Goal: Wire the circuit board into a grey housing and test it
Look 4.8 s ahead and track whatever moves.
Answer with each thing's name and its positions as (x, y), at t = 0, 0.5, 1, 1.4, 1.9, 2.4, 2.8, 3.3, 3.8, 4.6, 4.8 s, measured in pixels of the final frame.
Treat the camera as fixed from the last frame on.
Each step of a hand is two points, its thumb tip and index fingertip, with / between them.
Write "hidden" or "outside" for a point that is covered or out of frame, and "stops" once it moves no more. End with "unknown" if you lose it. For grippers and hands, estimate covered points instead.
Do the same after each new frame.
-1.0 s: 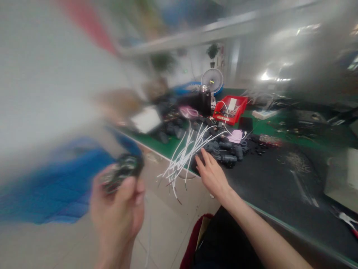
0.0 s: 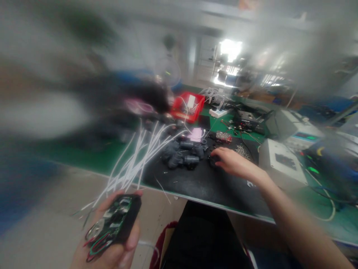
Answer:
black circuit board module with white cable: (115, 222) (197, 198) (260, 181) (294, 163) (291, 160) (294, 163) (294, 160) (294, 166) (289, 167) (285, 168) (285, 169)
right hand: (218, 162)/(212, 155) outside/(189, 247) outside/(339, 183) outside (324, 172)/(324, 169) (330, 174)/(328, 174) (333, 176)/(334, 174) (328, 180)/(338, 178) (324, 179)/(335, 178) (316, 180)/(326, 178) (318, 181)/(327, 179)

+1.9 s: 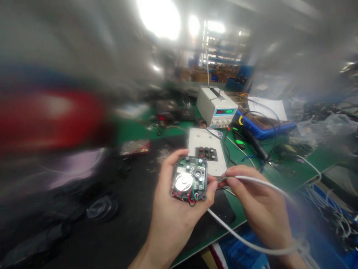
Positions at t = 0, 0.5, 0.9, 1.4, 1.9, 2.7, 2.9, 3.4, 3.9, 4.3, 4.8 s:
black circuit board module with white cable: (190, 179) (188, 189) (178, 196) (164, 227) (156, 236) (155, 236) (157, 235) (153, 228) (170, 194) (194, 177) (216, 178)
left hand: (216, 184)/(191, 154) (218, 191)/(187, 157) (211, 199)/(179, 161) (205, 223)/(155, 181) (197, 226)/(147, 190) (196, 226)/(147, 193) (197, 228)/(148, 196) (195, 223)/(156, 186) (203, 206)/(179, 170) (208, 188)/(193, 158) (220, 188)/(217, 160)
right hand: (230, 179)/(228, 176) (233, 183)/(231, 183) (231, 197)/(231, 195) (224, 215)/(233, 211) (219, 217)/(230, 210) (215, 213)/(225, 204) (218, 213)/(226, 205) (217, 226)/(218, 224) (222, 205)/(217, 207) (221, 146)/(222, 147) (218, 144)/(220, 145)

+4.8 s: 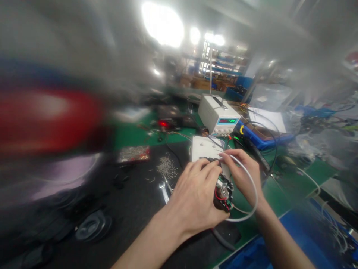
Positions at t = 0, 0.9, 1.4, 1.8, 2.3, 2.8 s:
black circuit board module with white cable: (223, 193) (220, 195) (219, 193) (216, 196) (213, 192) (213, 193)
left hand: (227, 205)/(224, 173) (225, 205)/(220, 173) (222, 203)/(219, 171) (218, 204)/(217, 174) (217, 202)/(213, 174) (217, 203)/(213, 173)
right hand: (224, 156)/(225, 156) (220, 155)/(220, 156) (217, 159)/(215, 158) (215, 158)/(214, 158) stops

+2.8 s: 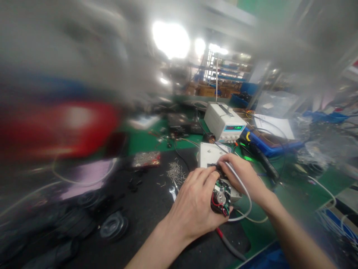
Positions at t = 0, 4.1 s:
black circuit board module with white cable: (222, 197) (139, 261)
left hand: (226, 207)/(222, 178) outside/(137, 230)
right hand: (222, 163)/(220, 165) (221, 151)/(226, 155)

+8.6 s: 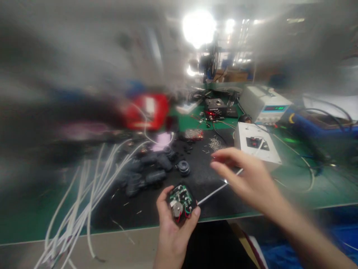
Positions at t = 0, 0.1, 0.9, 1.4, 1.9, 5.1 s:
black circuit board module with white cable: (181, 203) (183, 208) (190, 188) (193, 189) (203, 186) hidden
grey plastic housing: (183, 167) (183, 167) (242, 196) (227, 192) (227, 186) (224, 184)
left hand: (195, 206)/(174, 189) (195, 211)/(173, 194) (177, 180)/(190, 175) (181, 179)/(193, 176) (190, 176)/(199, 172) unknown
right hand: (204, 170)/(205, 159) (197, 174)/(198, 161) (251, 188)/(256, 193) (233, 195)/(234, 188) (227, 196)/(228, 181) (262, 131)/(266, 129)

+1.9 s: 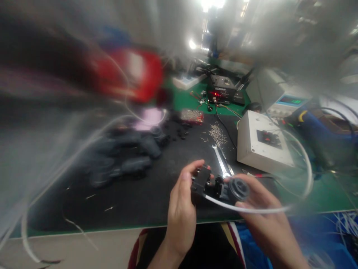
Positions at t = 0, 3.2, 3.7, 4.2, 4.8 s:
black circuit board module with white cable: (201, 185) hidden hidden (187, 176) (187, 183)
grey plastic housing: (235, 191) (227, 184) (227, 184) (227, 184) (223, 188)
small clear box of screws: hidden (272, 120) (317, 140) (301, 178) (298, 182)
right hand: (233, 202)/(234, 182) (273, 126)/(276, 124) (320, 156)/(327, 155) (307, 197)/(305, 194) (222, 200)/(224, 183)

